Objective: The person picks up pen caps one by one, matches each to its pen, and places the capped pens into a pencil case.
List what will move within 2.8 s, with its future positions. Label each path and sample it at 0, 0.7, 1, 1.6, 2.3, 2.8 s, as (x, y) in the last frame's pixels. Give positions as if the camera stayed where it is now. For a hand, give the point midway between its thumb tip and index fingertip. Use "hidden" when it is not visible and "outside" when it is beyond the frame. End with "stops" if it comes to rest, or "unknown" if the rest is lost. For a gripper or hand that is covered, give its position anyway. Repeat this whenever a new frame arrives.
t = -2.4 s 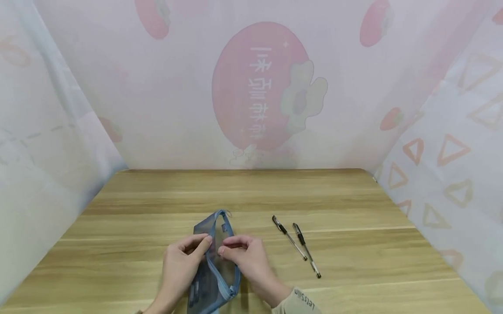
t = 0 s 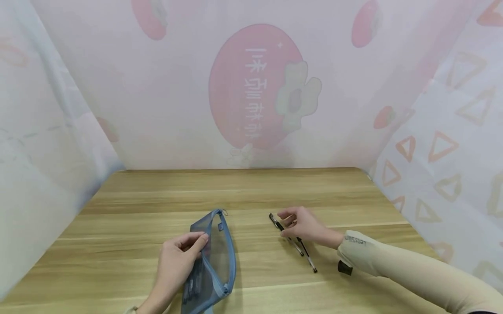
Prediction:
black-capped gel pen: (286, 234) (282, 240) (282, 237) (285, 228) (267, 233) (246, 241)
right hand: (273, 224) (265, 232) (267, 232) (271, 223) (253, 223) (234, 229)

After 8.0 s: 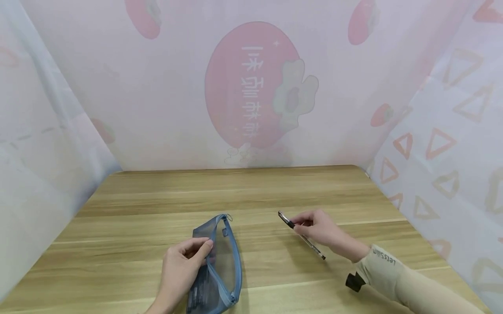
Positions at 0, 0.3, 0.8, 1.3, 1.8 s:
black-capped gel pen: (302, 235) (294, 241) (277, 239) (264, 248) (259, 248)
right hand: (285, 225) (278, 228) (261, 224) (249, 233) (243, 235)

